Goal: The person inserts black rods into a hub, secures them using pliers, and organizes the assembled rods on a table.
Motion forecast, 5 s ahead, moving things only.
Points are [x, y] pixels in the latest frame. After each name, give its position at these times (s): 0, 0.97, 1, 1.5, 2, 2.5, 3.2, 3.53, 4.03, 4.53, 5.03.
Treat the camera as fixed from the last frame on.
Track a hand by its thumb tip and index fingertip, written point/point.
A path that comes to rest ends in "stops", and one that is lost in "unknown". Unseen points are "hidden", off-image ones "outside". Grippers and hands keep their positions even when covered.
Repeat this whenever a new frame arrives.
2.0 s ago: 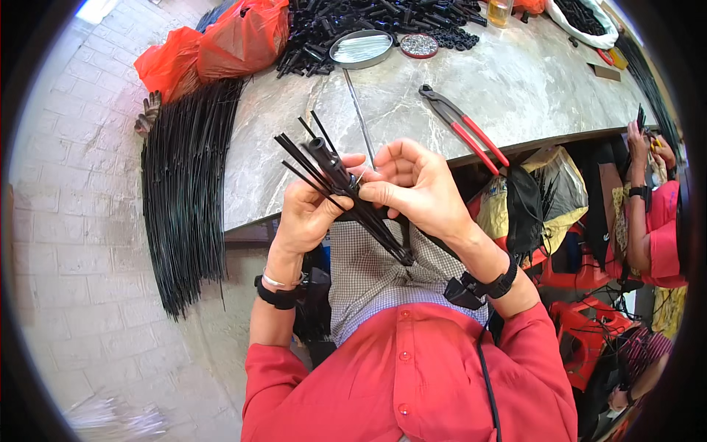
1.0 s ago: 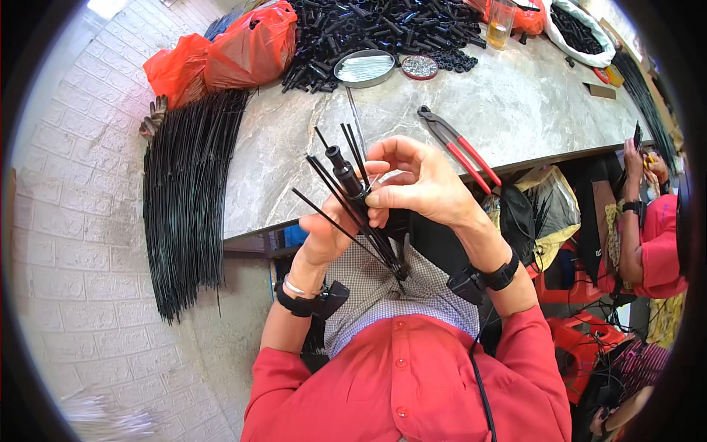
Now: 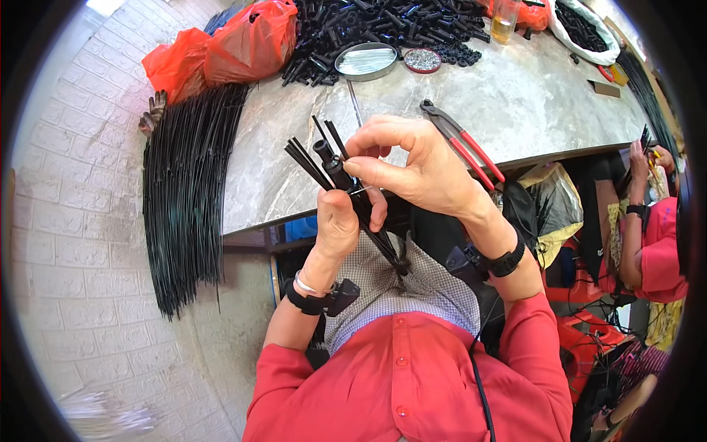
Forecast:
black rod bundle with hub: [357, 202] [343, 206] [344, 206] [347, 206] [355, 202] [354, 206] [357, 214] [355, 218] [330, 201] [366, 199] [382, 267]
thin silver wire: [360, 190] [348, 202] [348, 202] [348, 203] [359, 191] [356, 204] [359, 209] [360, 215] hidden hidden hidden
left hand: [328, 203]/[377, 166] [293, 207]/[363, 146] [290, 208]/[361, 145] [290, 204]/[358, 144] [309, 195]/[365, 141] [298, 199]/[371, 145] [295, 206]/[375, 148] [297, 214]/[366, 149] [278, 198]/[330, 150] [323, 161]/[373, 136] [222, 154]/[283, 149]
right hand: [354, 167]/[354, 155] [375, 193]/[369, 154] [375, 192]/[370, 151] [363, 196]/[358, 153] [367, 191]/[358, 160] [371, 199]/[364, 183] [375, 204]/[375, 206] [377, 210]/[377, 213] [364, 203]/[358, 197] [355, 172]/[356, 168] [432, 161]/[428, 164]

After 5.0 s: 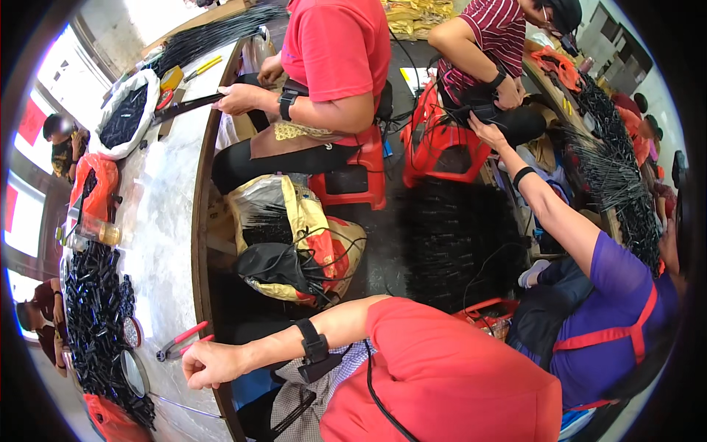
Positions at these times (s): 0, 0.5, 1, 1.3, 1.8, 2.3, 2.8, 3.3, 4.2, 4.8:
black rod bundle with hub: [294, 415] [295, 429] [291, 430] hidden hidden hidden hidden outside outside outside
right hand: [192, 386]/[197, 385] [203, 383]/[206, 381] [210, 366]/[213, 366] [206, 355]/[210, 355] [209, 348]/[213, 350] [210, 348]/[214, 350] [208, 350]/[213, 351] [213, 417]/[205, 412] outside outside

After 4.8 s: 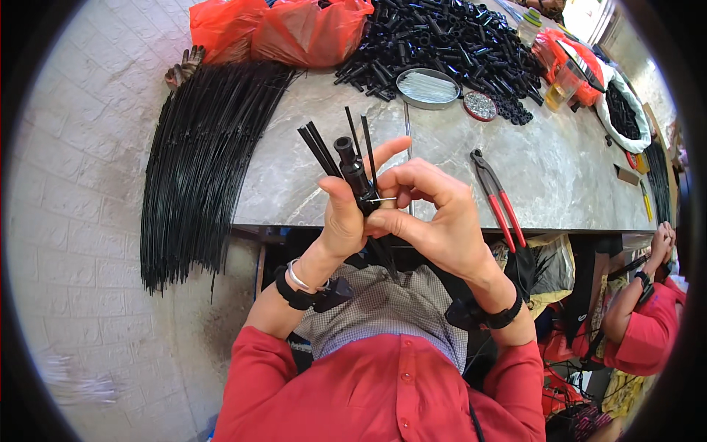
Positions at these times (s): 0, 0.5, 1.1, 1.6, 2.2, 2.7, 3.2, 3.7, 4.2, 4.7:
black rod bundle with hub: [366, 199] [379, 199] [396, 200] [227, 221] [339, 215] [341, 225] [335, 222] [339, 211] [324, 204] [350, 224]
red-handled pliers: [496, 194] [496, 194] [496, 194] [489, 179] [428, 281] [415, 283] [407, 277] [396, 265] [438, 242] [497, 184]
thin silver wire: [382, 200] [392, 197] [408, 202] [386, 210] [356, 221] [357, 225] [351, 224] [351, 216] hidden hidden
left hand: [304, 186]/[400, 146] [332, 187]/[411, 153] [361, 192]/[421, 152] [121, 217]/[253, 152] [266, 225]/[387, 181] [277, 248]/[399, 197] [277, 247]/[393, 199] [285, 212]/[391, 184] [270, 195]/[372, 168] [276, 166]/[346, 143]
right hand: [382, 210]/[388, 191] [388, 212]/[395, 190] [417, 215]/[420, 187] [489, 197]/[499, 177] [454, 313]/[432, 290] [444, 307]/[421, 298] [428, 309]/[420, 305] [405, 292]/[396, 277] [447, 269]/[438, 235] [477, 190]/[483, 171]

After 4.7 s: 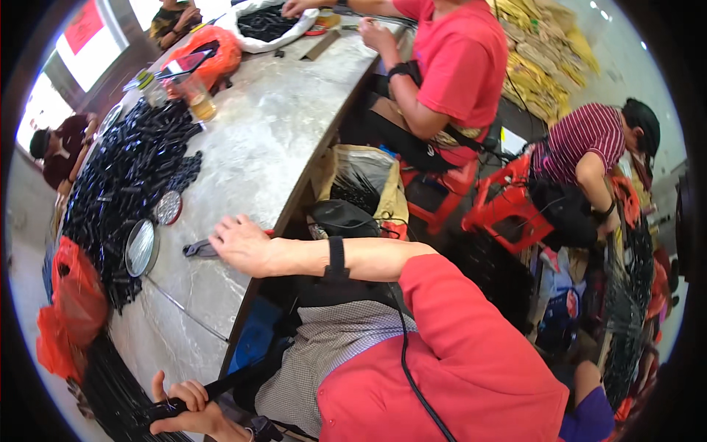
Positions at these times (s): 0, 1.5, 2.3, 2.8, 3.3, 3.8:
black rod bundle with hub: [207, 393] [191, 402] [200, 393] [205, 389] [193, 385] [193, 387]
red-handled pliers: [221, 244] [230, 249] [230, 249] [200, 263] [205, 273] [221, 353]
left hand: [149, 424]/[148, 367] [184, 422]/[181, 360] [240, 405]/[231, 373] [191, 411]/[203, 362] [175, 402]/[203, 365] [176, 408]/[189, 350]
right hand: [231, 254]/[217, 239] [220, 414]/[214, 397] [259, 412]/[265, 412] [222, 279]/[206, 254] [236, 291]/[226, 272] [249, 335]/[219, 330]

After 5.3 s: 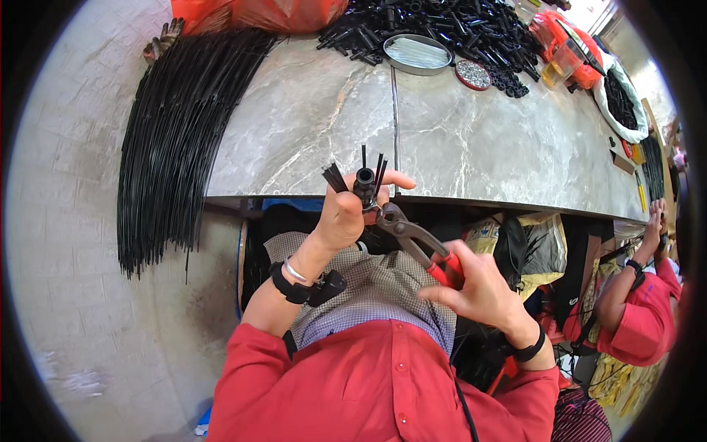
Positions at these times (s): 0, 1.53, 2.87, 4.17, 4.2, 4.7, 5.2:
black rod bundle with hub: [366, 197] [359, 196] [360, 198] [335, 173] stops
red-handled pliers: [421, 245] [422, 245] [418, 232] [482, 152] stops
left hand: [336, 206]/[405, 186] [326, 199]/[403, 190] [330, 206]/[398, 194] [300, 165]/[344, 189] stops
right hand: [431, 286]/[439, 267] [444, 295]/[442, 262] [439, 267]/[441, 234] [476, 82]/[475, 80] stops

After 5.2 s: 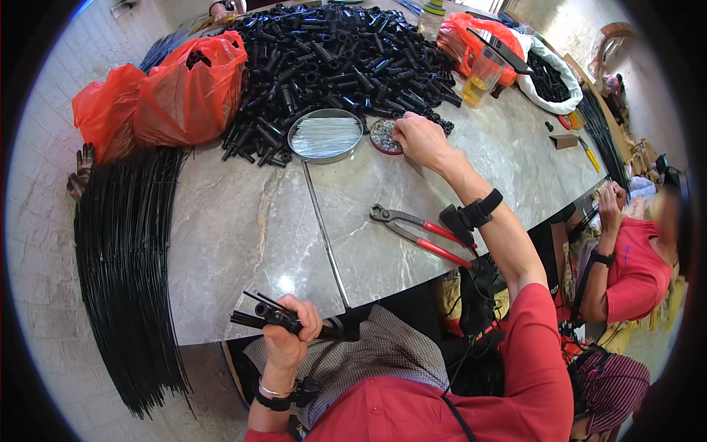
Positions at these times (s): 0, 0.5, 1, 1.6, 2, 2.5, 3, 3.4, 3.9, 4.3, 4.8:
black rod bundle with hub: [287, 322] [288, 323] [289, 335] [293, 354] [313, 364] [323, 351] [312, 347] [310, 348] [311, 348] stops
right hand: [398, 136]/[399, 133] [396, 133]/[395, 130] [418, 125]/[410, 130] [432, 230]/[420, 232] [411, 323]/[399, 313] [350, 355]/[348, 342] [340, 339]/[334, 330] [336, 339]/[330, 328] [335, 341]/[332, 335] [336, 344]/[333, 337] [339, 343]/[337, 333]

